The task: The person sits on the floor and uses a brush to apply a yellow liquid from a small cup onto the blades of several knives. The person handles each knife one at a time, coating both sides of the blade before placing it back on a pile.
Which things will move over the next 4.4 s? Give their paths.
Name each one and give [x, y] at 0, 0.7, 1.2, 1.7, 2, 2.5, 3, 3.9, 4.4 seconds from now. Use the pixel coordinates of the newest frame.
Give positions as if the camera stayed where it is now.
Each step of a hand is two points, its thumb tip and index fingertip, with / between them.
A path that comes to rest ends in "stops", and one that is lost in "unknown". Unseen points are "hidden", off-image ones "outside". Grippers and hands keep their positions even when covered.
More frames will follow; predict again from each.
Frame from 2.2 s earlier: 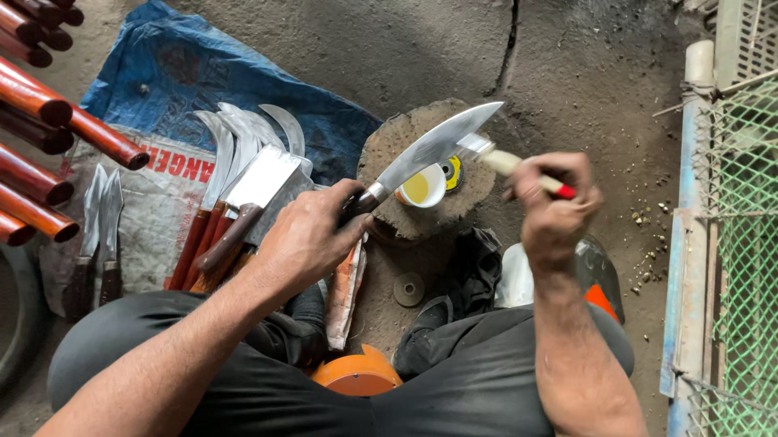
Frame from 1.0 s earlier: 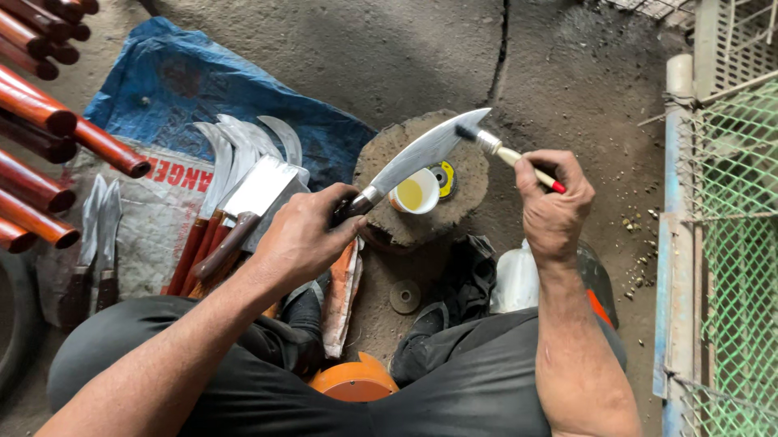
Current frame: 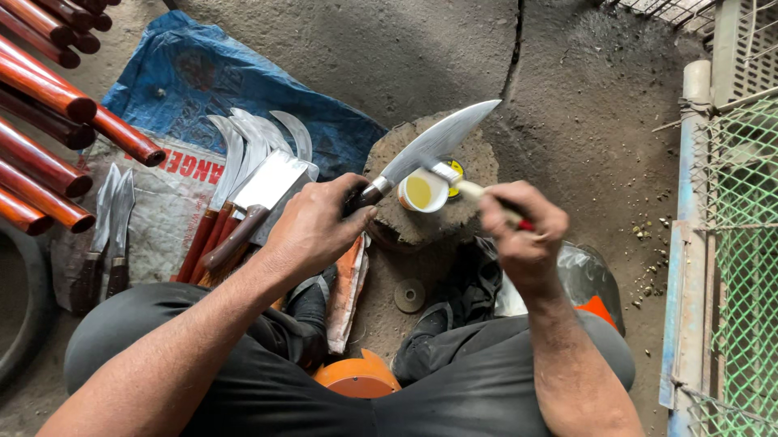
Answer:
small paintbrush with red-tipped cream handle: [475, 193] [462, 184] [552, 147] [459, 200] [462, 201] [505, 174] [511, 177] [579, 142] [508, 180]
left hand: [373, 212]/[367, 191] [375, 215]/[370, 196] [375, 214]/[372, 195] [374, 211]/[369, 198] [375, 209]/[369, 195] [374, 213]/[372, 196] [375, 213]/[374, 193] [380, 224]/[374, 192] [375, 191]/[385, 209]
right hand: [481, 203]/[485, 198] [472, 196]/[474, 189] [554, 156]/[562, 152] [467, 209]/[470, 202] [473, 208]/[474, 203] [513, 181]/[517, 178] [524, 185]/[532, 184] [587, 144]/[595, 142] [531, 184]/[533, 183]

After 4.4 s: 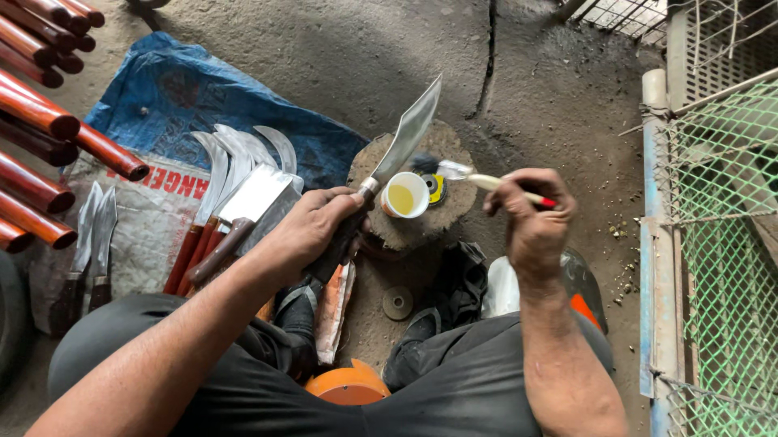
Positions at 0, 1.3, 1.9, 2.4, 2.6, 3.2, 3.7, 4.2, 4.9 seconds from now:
pointed knife with dark wooden handle: [388, 164] [414, 204] [403, 201] [411, 202] [404, 199] [391, 188] [394, 196] [412, 208] [414, 193]
small paintbrush with red-tipped cream handle: [485, 182] [500, 182] [496, 188] [540, 149] [515, 168] [488, 186] [485, 192] [536, 154] [464, 217]
left hand: [360, 197]/[371, 214] [378, 240]/[389, 249] [373, 236]/[377, 248] [375, 239]/[388, 245] [372, 236]/[381, 245] [364, 224]/[371, 234] [366, 232]/[374, 240] [378, 248]/[389, 252] [376, 250]/[377, 226]
right hand: [506, 185]/[508, 184] [516, 183]/[520, 184] [512, 190]/[516, 190] [548, 156]/[555, 155] [527, 174]/[533, 174] [501, 194]/[511, 191] [498, 198]/[506, 195] [541, 159]/[548, 160] [484, 222]/[493, 215]

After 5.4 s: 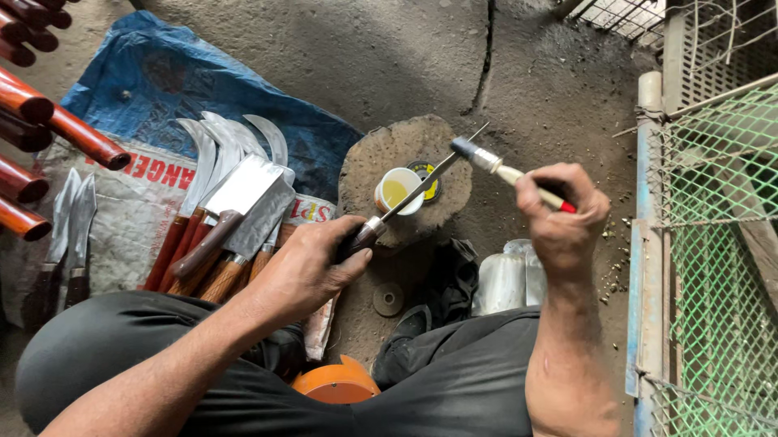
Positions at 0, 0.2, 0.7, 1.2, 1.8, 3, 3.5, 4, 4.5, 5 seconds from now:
pointed knife with dark wooden handle: [407, 200] [406, 200] [406, 189] [401, 199] [398, 204] [385, 187] [406, 204] [409, 209] [413, 214] [402, 181]
small paintbrush with red-tipped cream handle: [513, 176] [545, 154] [450, 218] [545, 144] [469, 193] [469, 201] [526, 168] [549, 164] [546, 156] [574, 155]
left hand: [368, 254]/[369, 229] [366, 254]/[368, 227] [367, 253]/[365, 228] [373, 249]/[376, 235] [371, 250]/[376, 239] [365, 231]/[372, 227] [370, 252]/[382, 245] [372, 258]/[382, 246] [374, 260]/[382, 250] [361, 240]/[352, 205]
right hand: [523, 178]/[530, 184] [553, 154]/[557, 161] [466, 223]/[472, 216] [554, 148]/[558, 148] [480, 198]/[485, 194] [480, 211]/[489, 204] [535, 172]/[544, 168] [559, 171]/[567, 169] [556, 169]/[560, 166] [614, 167]/[602, 162]

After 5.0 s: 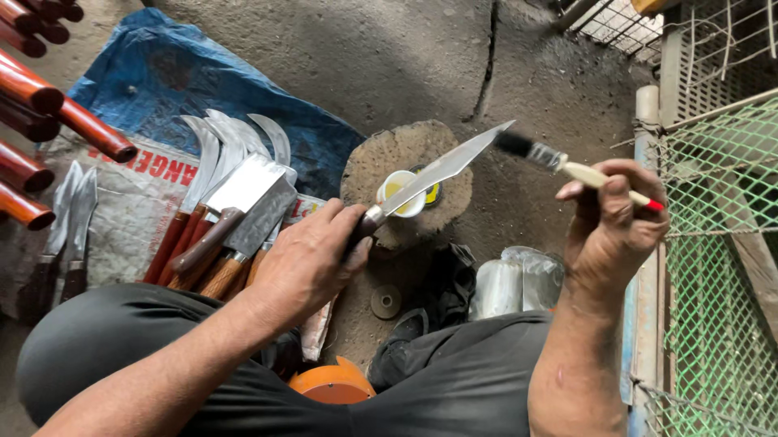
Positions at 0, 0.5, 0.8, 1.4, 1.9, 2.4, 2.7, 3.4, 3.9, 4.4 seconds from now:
pointed knife with dark wooden handle: [410, 191] [402, 179] [403, 183] [404, 182] [405, 184] [400, 182] [397, 175] [391, 174] [398, 182] [393, 170]
small paintbrush with red-tipped cream handle: [580, 172] [449, 220] [506, 186] [440, 214] [438, 214] [518, 170] [424, 229] [422, 227] [505, 170] [426, 227]
left hand: [367, 247]/[360, 212] [359, 240]/[350, 216] [361, 242]/[350, 218] [361, 242]/[352, 214] [358, 241]/[351, 212] [360, 239]/[349, 215] [357, 236]/[344, 214] [351, 237]/[338, 212] [353, 243]/[344, 214] [352, 236]/[341, 207]
right hand: [619, 186]/[607, 180] [461, 231]/[468, 219] [514, 194]/[520, 191] [445, 228]/[452, 217] [446, 231]/[450, 222] [521, 174]/[526, 172] [433, 243]/[440, 231] [428, 243]/[433, 230] [509, 179]/[515, 174] [436, 240]/[442, 227]

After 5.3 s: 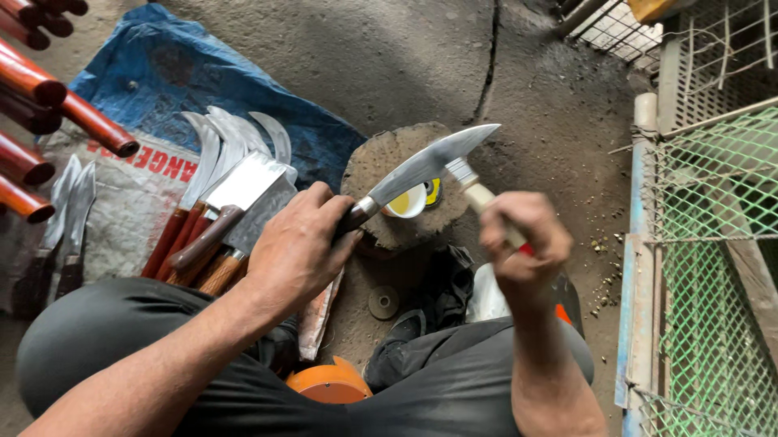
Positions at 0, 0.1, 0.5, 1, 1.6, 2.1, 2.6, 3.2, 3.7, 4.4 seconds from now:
pointed knife with dark wooden handle: [402, 180] [402, 176] [402, 180] [407, 187] [392, 185] [320, 177] [157, 203] [34, 231] [27, 234] [19, 236]
small paintbrush with red-tipped cream handle: [481, 198] [441, 221] [468, 190] [444, 218] [471, 205] [507, 176] hidden hidden hidden [481, 163]
left hand: [356, 236]/[348, 210] [355, 236]/[346, 211] [355, 237]/[346, 213] [352, 242]/[350, 213] [351, 239]/[340, 219] [286, 227]/[264, 197] [158, 250]/[134, 239] [41, 252]/[8, 241] [30, 254]/outside [212, 236]/[191, 218]
right hand: [490, 212]/[498, 208] [450, 236]/[458, 226] [471, 205]/[478, 198] [455, 235]/[461, 227] [478, 216]/[482, 209] [504, 191]/[510, 187] [429, 199]/[431, 195] [423, 199]/[422, 194] [428, 199]/[427, 194] [461, 203]/[457, 198]

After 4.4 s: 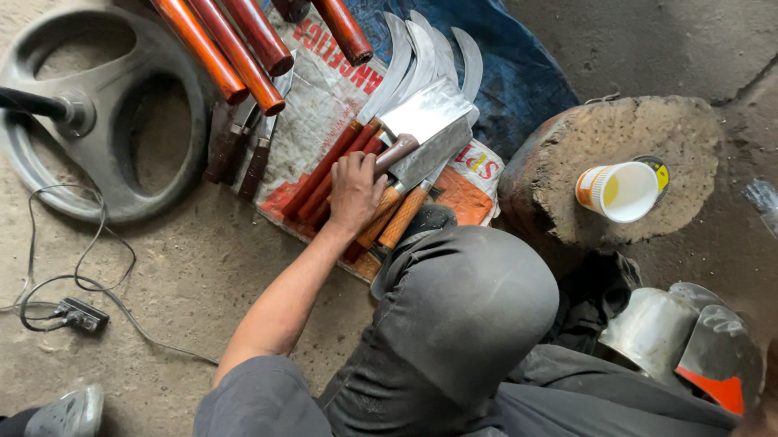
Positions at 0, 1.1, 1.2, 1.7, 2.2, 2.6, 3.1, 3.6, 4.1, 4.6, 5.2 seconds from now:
small paintbrush with red-tipped cream handle: [771, 212] [771, 280] [768, 281] [777, 290] [767, 297] [762, 286] outside [654, 241] [638, 235] [627, 235] [650, 223]
shiny cleaver with dark brown handle: [413, 124] [413, 124] [413, 124] [413, 124] [415, 152] [416, 145] [506, 106] [619, 163] [568, 179] [566, 160] [572, 114]
left hand: [384, 179]/[373, 157] [382, 220]/[386, 205] [380, 219]/[384, 202] [387, 226]/[391, 207] [400, 186]/[388, 173] [400, 182]/[391, 164] [457, 181]/[445, 159] [555, 247]/[540, 214] [508, 247]/[497, 220] [508, 237]/[497, 207] [517, 212]/[503, 183]
right hand: [699, 251]/[696, 243] [772, 313]/outside [769, 307]/outside outside [774, 316]/outside [769, 302]/outside outside [661, 240]/[670, 231] [634, 237]/[643, 229] [626, 234]/[637, 227] [651, 232]/[662, 224]

